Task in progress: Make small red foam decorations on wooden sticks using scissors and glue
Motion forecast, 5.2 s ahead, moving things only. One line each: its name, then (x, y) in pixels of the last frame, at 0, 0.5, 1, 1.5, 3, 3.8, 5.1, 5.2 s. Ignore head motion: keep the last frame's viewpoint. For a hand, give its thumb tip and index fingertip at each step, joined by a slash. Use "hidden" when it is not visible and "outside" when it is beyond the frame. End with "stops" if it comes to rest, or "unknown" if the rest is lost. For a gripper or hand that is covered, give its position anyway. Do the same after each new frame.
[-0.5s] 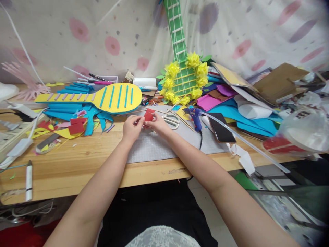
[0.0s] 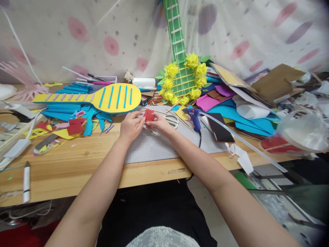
left hand: (145, 119)/(146, 121) (146, 118)/(145, 120) (145, 118)/(145, 122) (143, 117)/(146, 119) (145, 116)/(147, 118) (144, 116)/(146, 120) (141, 116)/(142, 117) (141, 115)/(141, 117)
right hand: (144, 123)/(149, 116) (145, 125)/(146, 117) (143, 124)/(147, 117) (141, 123)/(147, 116) (152, 116)/(150, 116) (146, 115)/(149, 114) (144, 114)/(148, 112) (144, 114)/(148, 112)

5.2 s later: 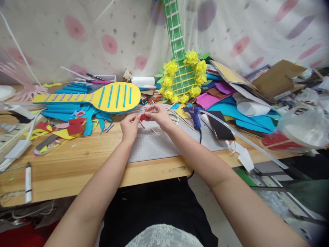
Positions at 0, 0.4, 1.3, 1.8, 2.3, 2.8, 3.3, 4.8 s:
right hand: (143, 113)/(148, 111) (137, 120)/(143, 114) (139, 121)/(144, 116) (140, 117)/(144, 115) (139, 121)/(144, 115) stops

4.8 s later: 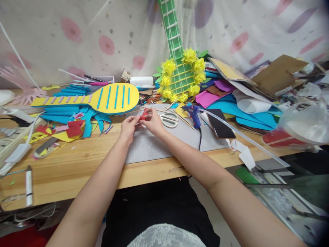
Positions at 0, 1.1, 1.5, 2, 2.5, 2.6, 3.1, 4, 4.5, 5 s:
red foam piece on a stick: (142, 118) (139, 118) (137, 117) (138, 117) (134, 117) (134, 116) (133, 115) (135, 118) stops
white-handled scissors: (167, 119) (167, 119) (167, 119) (164, 118) (159, 118) (155, 122) (143, 125) (164, 119) (167, 123) (167, 123)
left hand: (141, 115)/(139, 118) (137, 116)/(137, 117) (134, 115)/(135, 116) (135, 115)/(135, 117) (132, 115)/(132, 114) (131, 114)/(132, 114) (131, 115)/(131, 114) (132, 115)/(134, 115) stops
right hand: (140, 121)/(145, 113) (162, 115)/(165, 112) (182, 121)/(185, 127) (169, 121)/(168, 118) (159, 126)/(164, 118) (153, 130)/(159, 122) (142, 131)/(150, 123) (166, 122)/(170, 120) (190, 124)/(195, 126) (188, 113)/(191, 114)

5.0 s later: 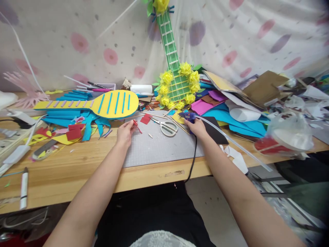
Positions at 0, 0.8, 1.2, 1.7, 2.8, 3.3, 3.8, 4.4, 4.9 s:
blue hot glue gun: (190, 118) (192, 111) (193, 109) (198, 96) (151, 114) stops
right hand: (185, 120)/(188, 121) (188, 115)/(189, 117) (189, 113)/(191, 117) (191, 100)/(191, 102) (148, 118)/(155, 125) (148, 119)/(154, 124) stops

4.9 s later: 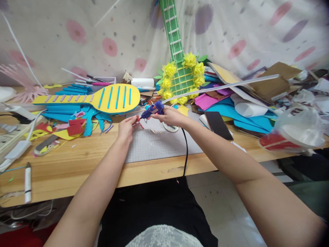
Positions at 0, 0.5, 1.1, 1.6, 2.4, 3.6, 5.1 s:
blue hot glue gun: (155, 110) (156, 111) (199, 111) (196, 115) stops
right hand: (151, 115)/(154, 118) (153, 116)/(157, 118) (193, 112)/(193, 117) (192, 122)/(201, 116) (142, 122)/(142, 113) (140, 119)/(143, 115) (138, 121)/(138, 122)

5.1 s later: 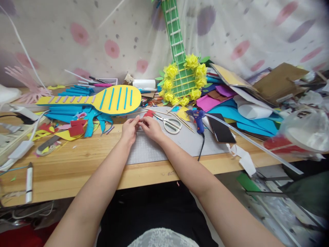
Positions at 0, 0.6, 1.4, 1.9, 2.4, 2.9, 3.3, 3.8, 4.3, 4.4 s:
left hand: (141, 115)/(137, 120) (134, 112)/(137, 119) (143, 120)/(135, 116) (142, 119)/(136, 113) (141, 119)/(135, 115) (142, 119)/(134, 116) (143, 120)/(135, 116) (142, 120)/(135, 116) (140, 120)/(133, 115) (140, 119)/(132, 115)
right hand: (139, 123)/(138, 124) (143, 118)/(141, 123) (144, 118)/(142, 123) (143, 119)/(142, 123) (144, 119)/(144, 124) (143, 120)/(144, 122) (145, 119)/(145, 121) (146, 117)/(146, 120) (152, 113)/(151, 117) (152, 113)/(152, 118)

